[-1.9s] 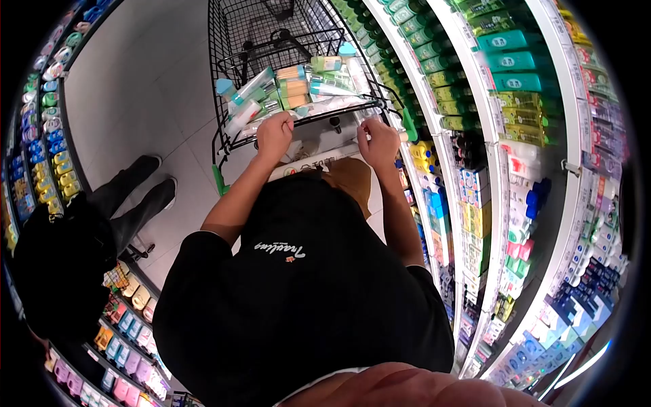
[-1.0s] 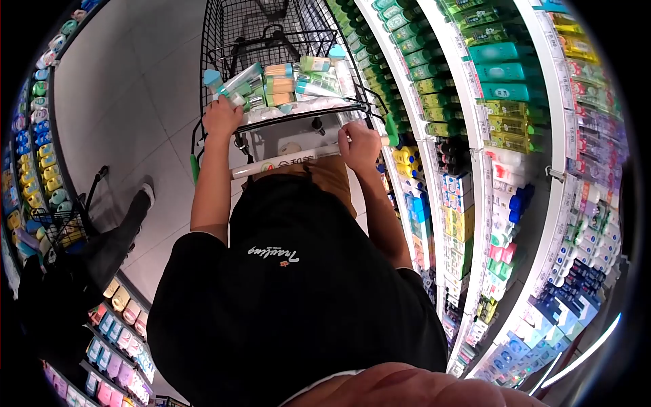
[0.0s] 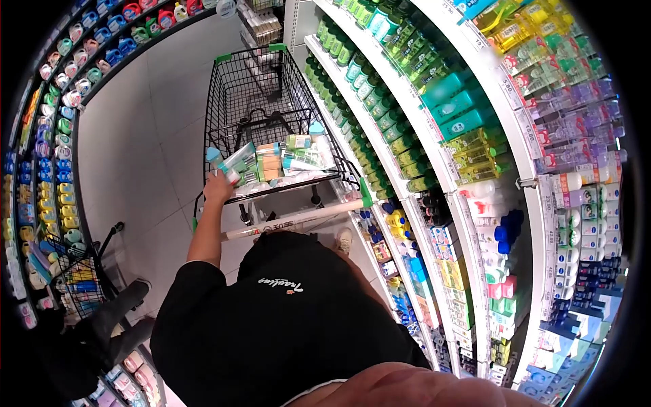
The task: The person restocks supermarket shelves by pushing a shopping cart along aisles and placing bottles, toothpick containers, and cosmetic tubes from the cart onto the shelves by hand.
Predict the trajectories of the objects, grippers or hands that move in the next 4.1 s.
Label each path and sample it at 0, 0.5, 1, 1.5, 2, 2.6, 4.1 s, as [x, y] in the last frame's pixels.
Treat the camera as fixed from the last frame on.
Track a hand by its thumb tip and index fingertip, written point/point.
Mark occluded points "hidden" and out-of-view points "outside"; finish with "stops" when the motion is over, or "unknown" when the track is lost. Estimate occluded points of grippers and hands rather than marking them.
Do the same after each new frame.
white bottle with red label: [231, 178] [224, 176] [219, 162] [235, 156] [281, 204] [341, 221] [469, 256]
left hand: [230, 185]/[220, 174] [229, 184]/[217, 174] [214, 156]/[225, 159] [228, 150]/[243, 150] [278, 211]/[278, 191] [348, 201]/[345, 201] [472, 246]/[471, 244]
right hand: [331, 248]/[334, 243] [320, 251]/[317, 250] [301, 236]/[303, 238] [298, 239]/[292, 240] [315, 234]/[319, 231] [325, 230]/[322, 223] [458, 259]/[453, 237]

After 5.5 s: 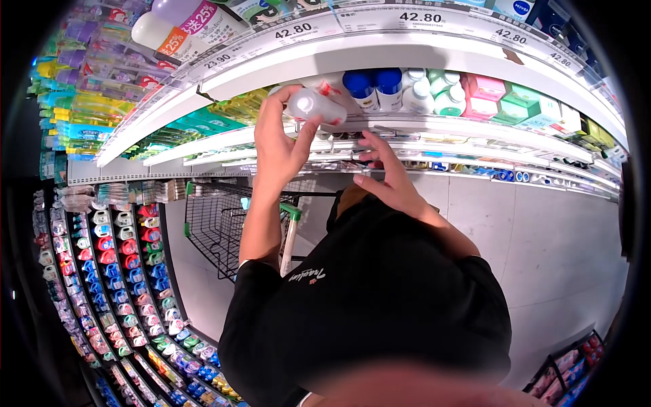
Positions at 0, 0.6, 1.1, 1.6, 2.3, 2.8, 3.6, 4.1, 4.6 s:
white bottle with red label: [317, 108] [315, 97] [314, 99] [312, 101] stops
left hand: [317, 118]/[299, 90] [316, 101]/[302, 79] [315, 102]/[303, 77] [310, 98]/[302, 77] [310, 95]/[303, 79] [311, 96]/[304, 81] [283, 117]/[278, 100] [266, 189]/[254, 181] [285, 228]/[271, 226]
right hand: [356, 182]/[364, 134] [350, 197]/[345, 164] [349, 198]/[345, 170] [350, 206]/[344, 181] [349, 214]/[345, 190] [348, 215]/[342, 192] [354, 213]/[348, 190] [331, 226]/[320, 208] [315, 246]/[305, 234]

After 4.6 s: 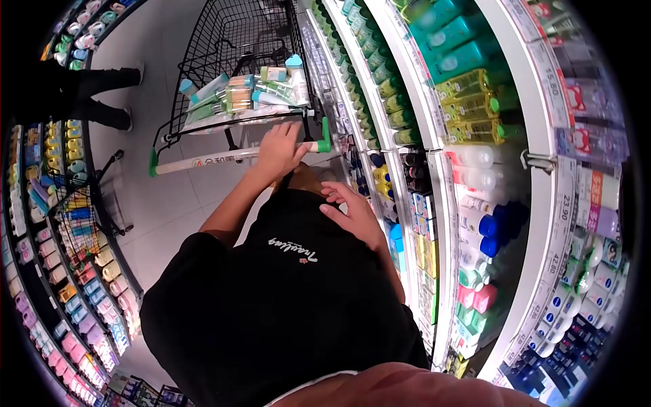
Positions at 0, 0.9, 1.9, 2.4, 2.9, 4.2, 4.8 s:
white bottle with red label: [299, 85] [299, 83] [252, 69] [305, 90] [335, 100] [500, 220] [487, 212]
left hand: [307, 143]/[300, 123] [309, 89]/[292, 83] [254, 52]/[268, 53] [326, 66]/[323, 84] [357, 83]/[359, 92] [495, 230]/[519, 221] [488, 219]/[509, 214]
right hand: [323, 208]/[325, 185] [280, 159]/[291, 140] [264, 136]/[272, 117] [293, 116]/[290, 112] [318, 126]/[311, 124] [428, 231]/[450, 226] [420, 244]/[432, 237]

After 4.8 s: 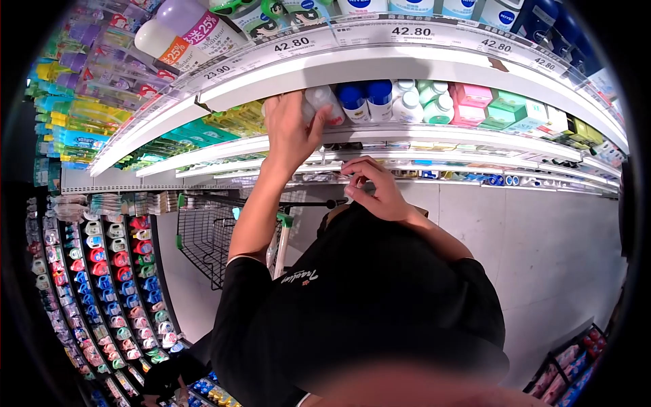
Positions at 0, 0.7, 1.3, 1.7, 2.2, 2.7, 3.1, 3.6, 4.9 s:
black wire shopping cart: [216, 236] [216, 236] [216, 236] [216, 236] [216, 236] [216, 236] [216, 236] [231, 265] [231, 286]
left hand: [326, 108]/[311, 86] [328, 110]/[315, 90] [326, 112]/[316, 91] [323, 112]/[315, 89] [324, 110]/[316, 91] [322, 140]/[309, 122] [317, 240]/[309, 228] [262, 309]/[266, 311] [263, 325]/[266, 330]
right hand: [348, 190]/[345, 174] [346, 189]/[339, 175] [343, 188]/[341, 176] [345, 188]/[342, 177] [346, 190]/[344, 179] [344, 199]/[339, 189] [305, 247]/[293, 239] [270, 257]/[272, 251] [264, 276]/[270, 268]

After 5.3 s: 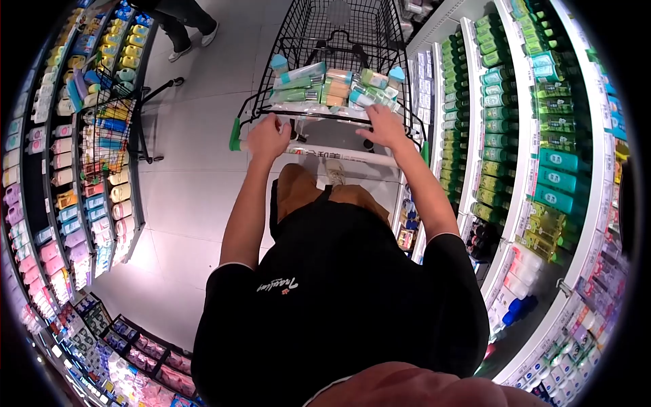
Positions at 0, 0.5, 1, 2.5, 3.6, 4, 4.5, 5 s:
black wire shopping cart: [336, 69] [305, 46] [267, 22] outside outside outside outside outside
left hand: [286, 124]/[276, 127] [263, 88]/[256, 87] [249, 73]/[245, 67] [229, 17]/[227, 17] outside outside outside outside
right hand: [361, 130]/[368, 110] [341, 110]/[351, 91] [307, 78]/[323, 77] [267, 38]/[274, 45] [242, 41]/[237, 51] [258, 34]/[250, 44] [264, 28]/[256, 37] [271, 8]/[262, 19]

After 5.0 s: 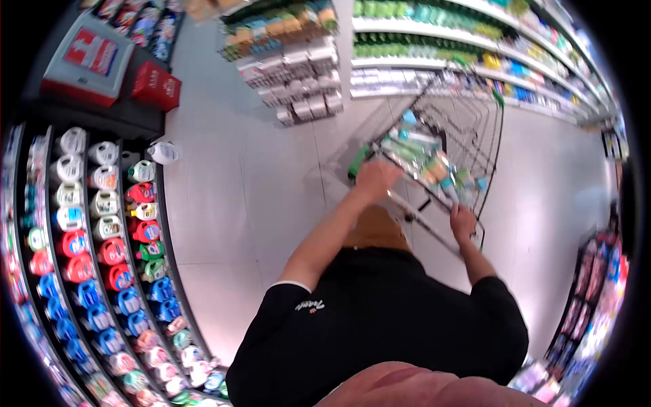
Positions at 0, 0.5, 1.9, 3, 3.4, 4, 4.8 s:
black wire shopping cart: [442, 148] [437, 150] [417, 101] [424, 105] [422, 104] [421, 95] [421, 95]
toothpick container with green lid: [464, 179] [464, 179] [464, 179] [464, 179] [426, 161] [438, 142] [300, 77]
left hand: [399, 173]/[392, 175] [380, 144]/[375, 145] [347, 67]/[336, 73] [346, 62]/[340, 61] [377, 84]/[376, 80] [363, 61]/[360, 44] [245, 39]/[228, 21]
right hand: [455, 202]/[456, 211] [442, 201]/[442, 210] [397, 137]/[398, 149] [394, 140]/[396, 148] [425, 133]/[442, 129] [429, 93]/[409, 85] [255, 26]/[241, 39]

